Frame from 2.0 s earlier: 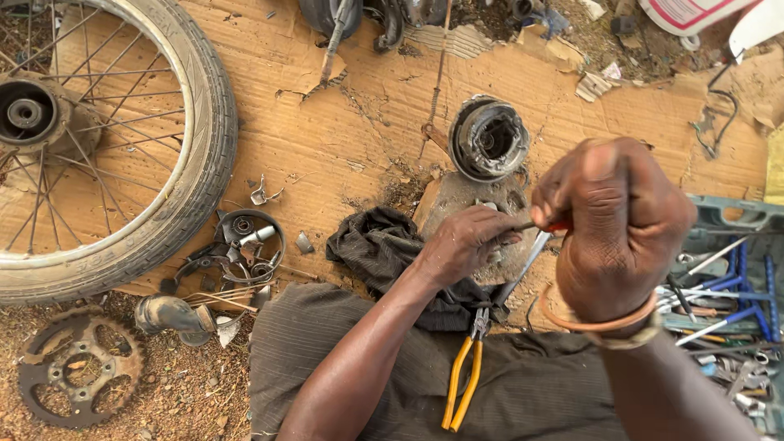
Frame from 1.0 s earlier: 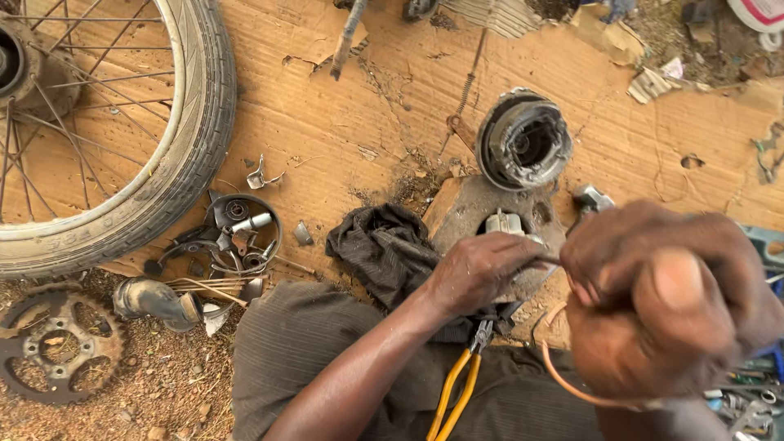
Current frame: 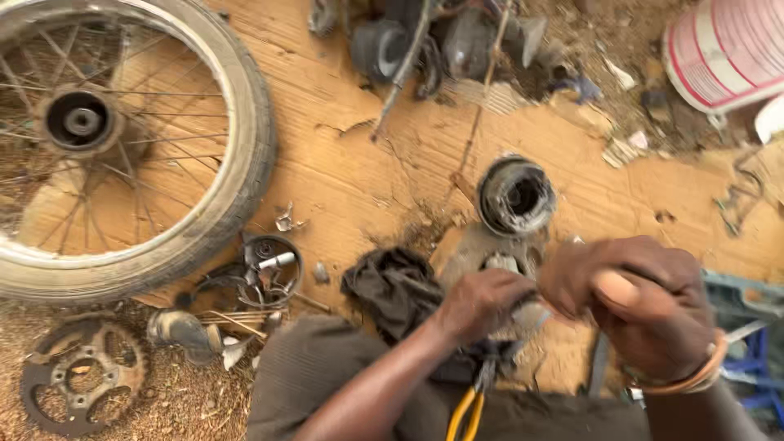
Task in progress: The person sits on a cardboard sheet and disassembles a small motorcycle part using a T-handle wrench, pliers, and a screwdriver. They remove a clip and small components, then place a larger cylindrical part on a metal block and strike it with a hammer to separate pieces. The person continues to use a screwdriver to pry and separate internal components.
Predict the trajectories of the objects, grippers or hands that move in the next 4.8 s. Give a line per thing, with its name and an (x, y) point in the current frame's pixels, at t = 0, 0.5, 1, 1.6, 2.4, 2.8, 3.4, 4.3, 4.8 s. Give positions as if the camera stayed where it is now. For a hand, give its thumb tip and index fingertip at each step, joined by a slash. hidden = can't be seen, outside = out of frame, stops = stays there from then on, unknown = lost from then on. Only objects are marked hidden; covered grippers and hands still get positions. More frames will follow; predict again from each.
red-handled screwdriver: (558, 280) (569, 277) (579, 293) (571, 316) (584, 288) (575, 301) (668, 356) (581, 345) (573, 346)
small silver carburetor: (502, 272) (508, 274) (507, 273) (505, 272) (506, 273) (506, 277) (507, 281) (489, 275) (483, 271)
left hand: (536, 296)/(539, 281) (541, 299)/(547, 288) (544, 300)/(547, 284) (542, 301)/(549, 289) (518, 306)/(519, 282) (516, 301)/(518, 285) (515, 301)/(514, 286) (304, 256)/(302, 257) (503, 298)/(501, 263)
right hand: (599, 270)/(586, 300) (640, 254)/(604, 285) (620, 320)/(654, 297) (582, 347)/(576, 284) (544, 313)/(553, 290) (550, 306)/(556, 286) (607, 342)/(610, 326) (556, 356)/(557, 342) (555, 354)/(552, 340)

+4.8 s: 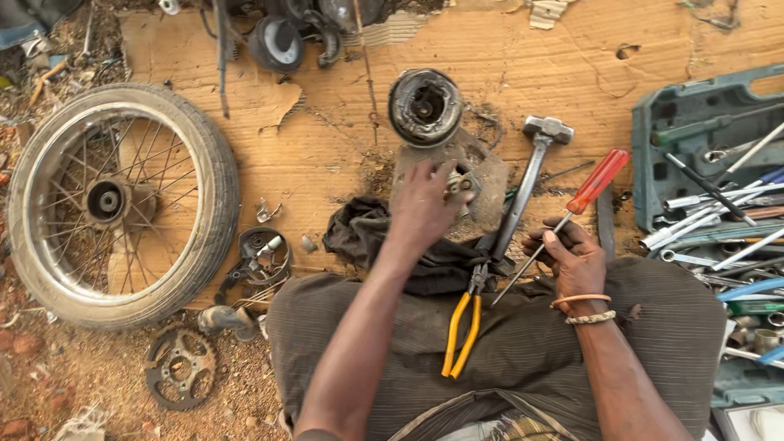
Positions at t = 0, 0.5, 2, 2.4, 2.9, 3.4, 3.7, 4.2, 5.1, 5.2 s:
red-handled screwdriver: (566, 219) (550, 221) (594, 218) (602, 224) (612, 235) (501, 176) (493, 176) (491, 172) (497, 175) (507, 184)
left hand: (463, 200)/(450, 170) (467, 201)/(466, 171) (443, 215)/(437, 192) (446, 223)/(432, 203) (457, 226)/(448, 224) (450, 215)/(448, 190) (450, 213)/(450, 194) (450, 217)/(446, 210) (444, 212)/(446, 191) (446, 212)/(445, 191)
right hand: (549, 233)/(545, 222) (532, 238)/(529, 228) (565, 229)/(567, 222) (571, 228)/(577, 222) (579, 233)/(582, 227) (484, 187)/(487, 171) (475, 189)/(475, 176) (474, 187)/(474, 173) (478, 187)/(489, 173) (479, 195)/(501, 182)

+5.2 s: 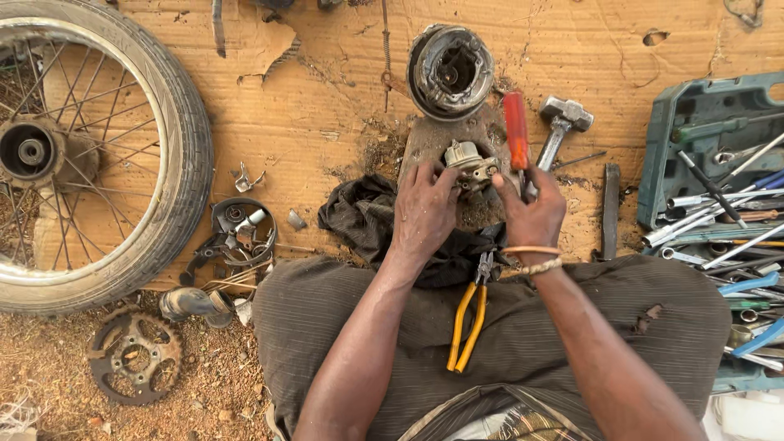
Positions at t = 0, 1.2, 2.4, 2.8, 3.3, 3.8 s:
red-handled screwdriver: (521, 169) (510, 180) stops
left hand: (455, 194)/(457, 171) (463, 190)/(448, 178) (466, 220)/(459, 188) (468, 225)/(463, 185) (464, 224)/(461, 184) (466, 217)/(460, 187)
right hand: (490, 179)/(513, 166) (478, 197)/(507, 181) stops

